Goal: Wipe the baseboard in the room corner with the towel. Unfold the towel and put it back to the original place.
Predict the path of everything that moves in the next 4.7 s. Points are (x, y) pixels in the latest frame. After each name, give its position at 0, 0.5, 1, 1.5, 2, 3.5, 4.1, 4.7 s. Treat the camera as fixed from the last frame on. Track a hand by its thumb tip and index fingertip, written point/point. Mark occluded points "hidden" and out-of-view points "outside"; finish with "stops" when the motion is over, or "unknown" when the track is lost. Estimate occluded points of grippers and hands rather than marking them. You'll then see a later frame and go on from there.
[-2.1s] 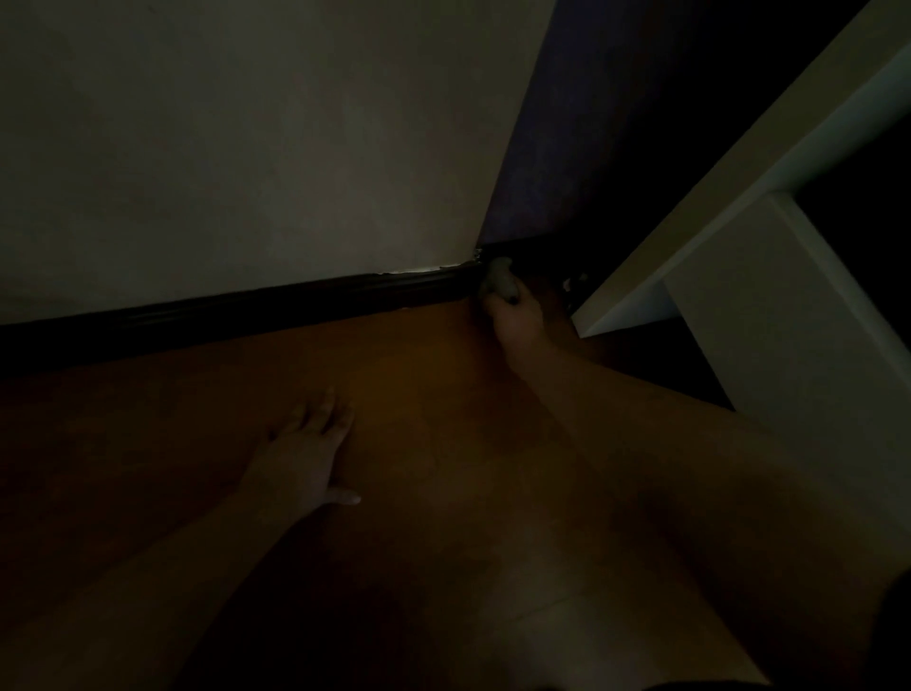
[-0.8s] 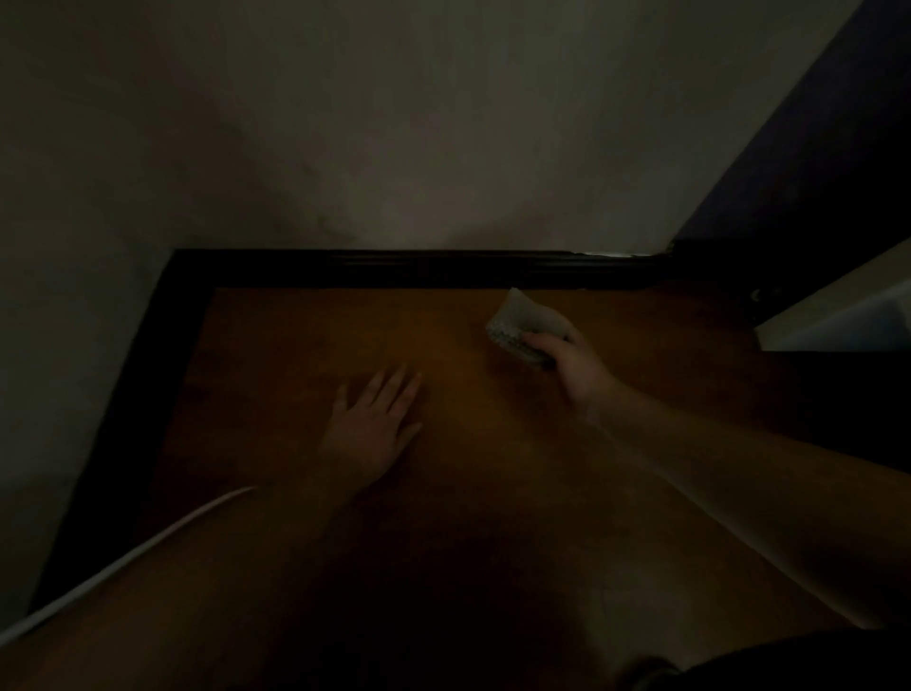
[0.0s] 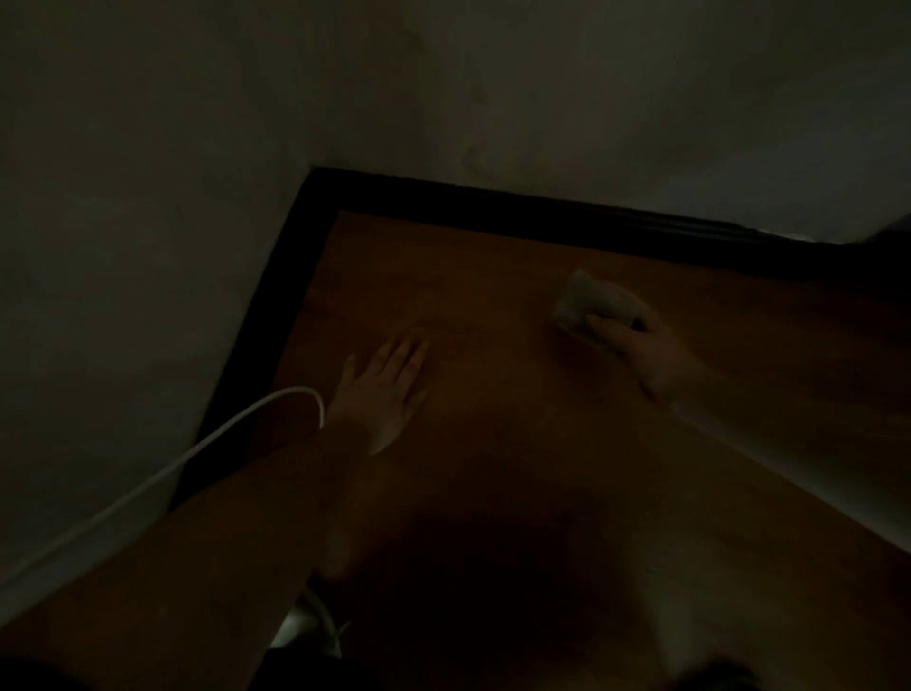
gray towel: (595, 306) (501, 375) (564, 391) hidden hidden hidden hidden hidden
left hand: (424, 384)/(421, 338) (364, 423)/(358, 365) (443, 458)/(435, 387) unknown
right hand: (577, 315)/(587, 290) (483, 378)/(498, 349) (547, 402)/(571, 359) unknown

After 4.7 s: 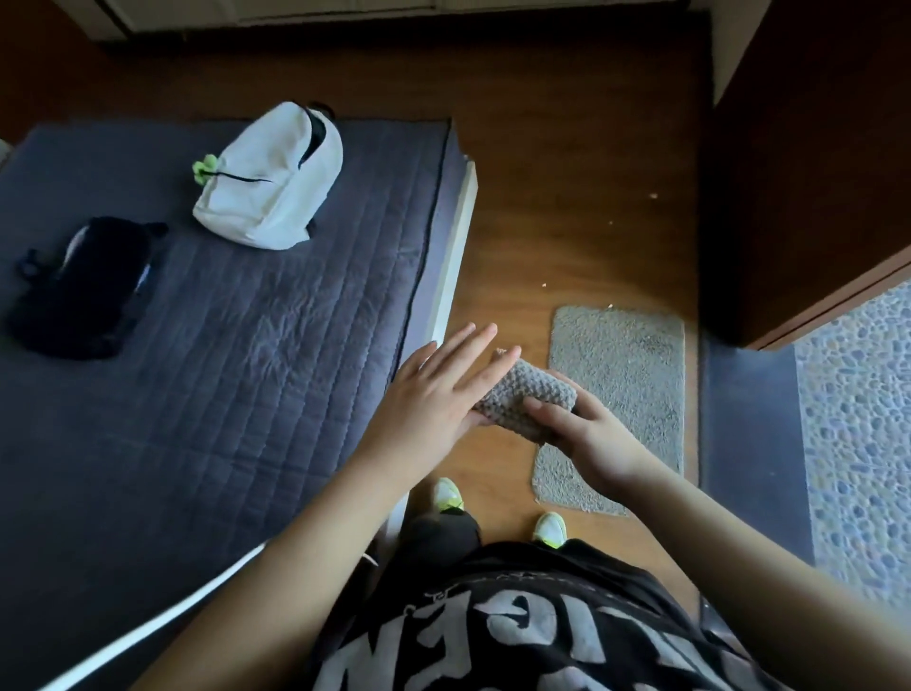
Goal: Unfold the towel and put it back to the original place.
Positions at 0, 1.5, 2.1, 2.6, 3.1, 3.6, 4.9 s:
gray towel: (524, 398) (583, 78) outside outside outside outside outside
left hand: (482, 411)/(508, 347) (545, 41)/(549, 28) outside outside outside outside outside
right hand: (527, 403)/(511, 378) (612, 109)/(608, 101) outside outside outside outside outside

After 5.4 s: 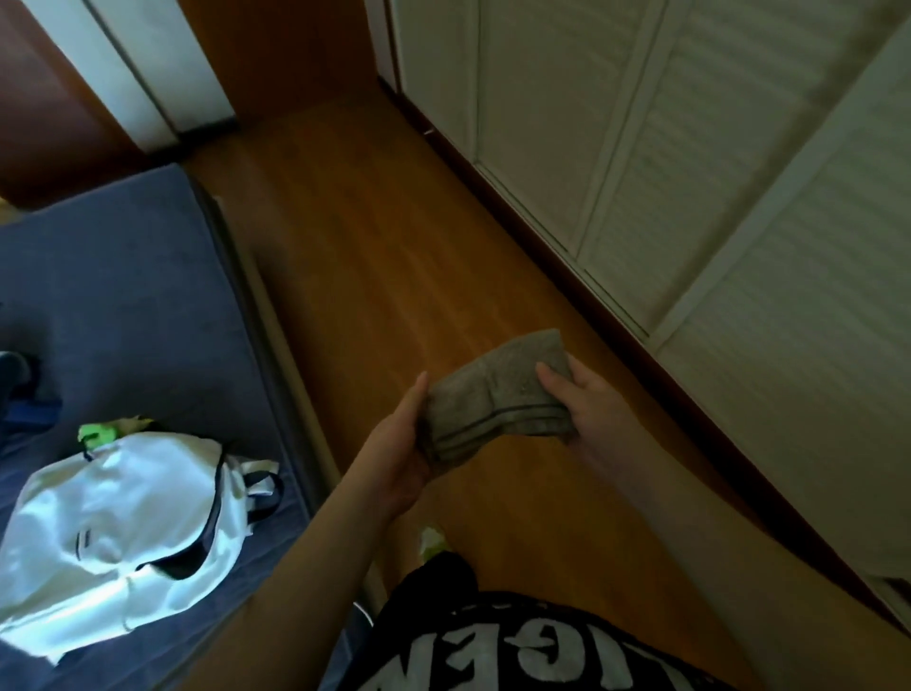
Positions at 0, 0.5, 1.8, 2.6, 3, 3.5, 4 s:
gray towel: (495, 398) (377, 269) (283, 50) outside outside outside outside
left hand: (432, 375)/(460, 394) (344, 267)/(335, 252) (271, 74)/(263, 66) (248, 13)/(243, 2) outside outside outside
right hand: (534, 368)/(521, 353) (401, 245)/(407, 234) (284, 35)/(277, 33) outside outside outside outside

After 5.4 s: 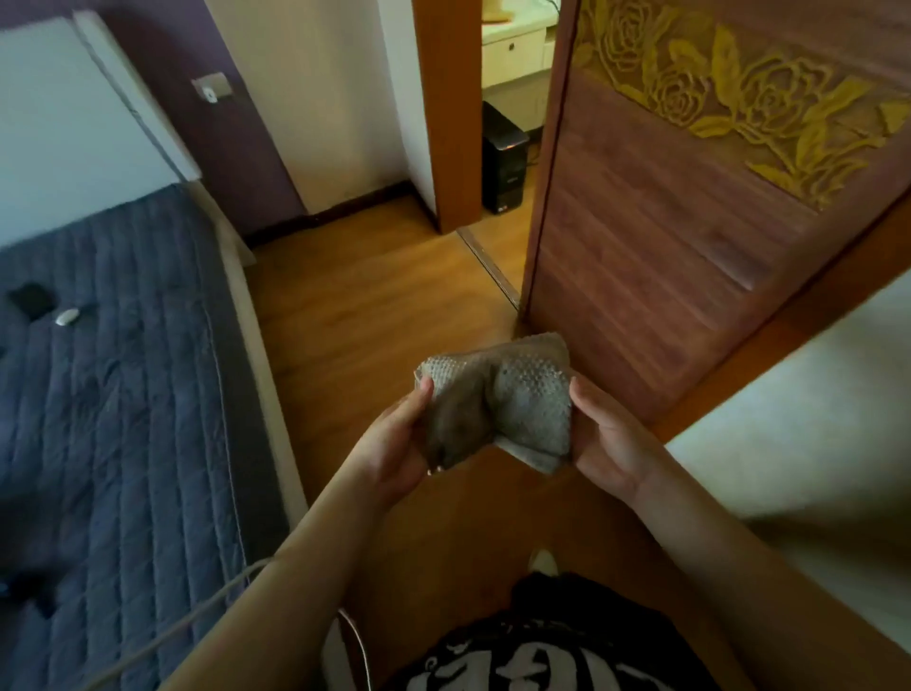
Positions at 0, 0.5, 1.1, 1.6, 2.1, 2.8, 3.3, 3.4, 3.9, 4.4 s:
gray towel: (495, 403) (383, 308) (288, 188) (311, 128) (272, 96) (305, 71) (325, 70) (322, 75) (336, 78) (364, 122)
left hand: (433, 380)/(464, 387) (319, 300)/(331, 296) (261, 192)/(255, 180) (284, 129)/(276, 124) (247, 91)/(242, 90) (282, 71)/(279, 68) (305, 66)/(298, 68) (303, 72)/(297, 74) (321, 81)/(317, 81) (351, 128)/(347, 128)
right hand: (565, 376)/(531, 367) (416, 256)/(405, 256) (321, 166)/(316, 163) (338, 114)/(335, 113) (287, 80)/(288, 75) (325, 62)/(325, 55) (342, 64)/(341, 60) (338, 69)/(338, 66) (352, 70)/(349, 65) (374, 112)/(375, 112)

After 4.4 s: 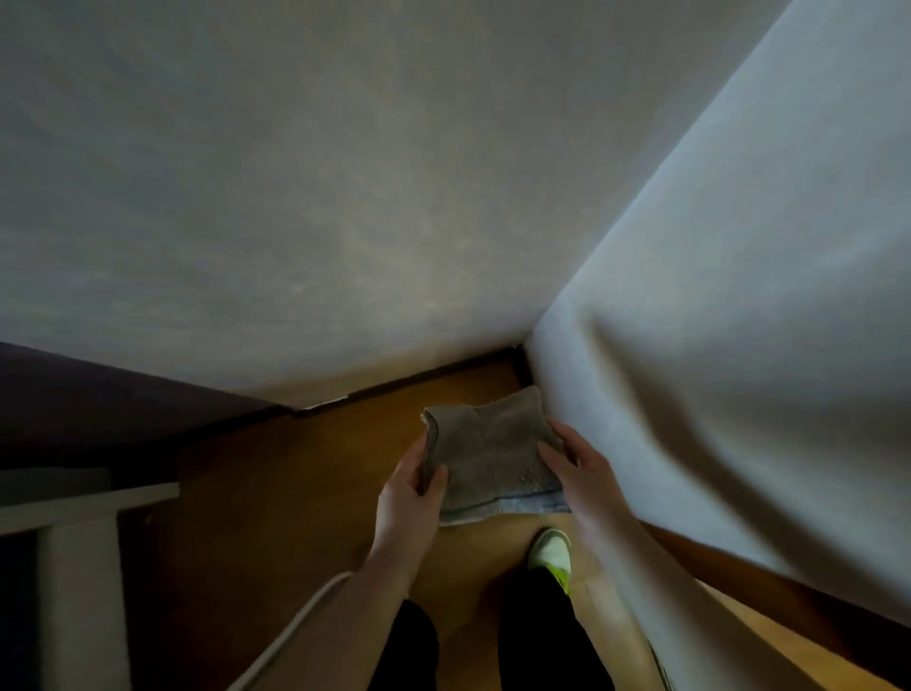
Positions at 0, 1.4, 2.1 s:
gray towel: (494, 456) (484, 410) (488, 396)
left hand: (444, 466)/(429, 429) (475, 425)/(472, 398) (480, 416)/(480, 382)
right hand: (537, 441)/(536, 419) (496, 420)/(500, 400) (494, 399)/(502, 380)

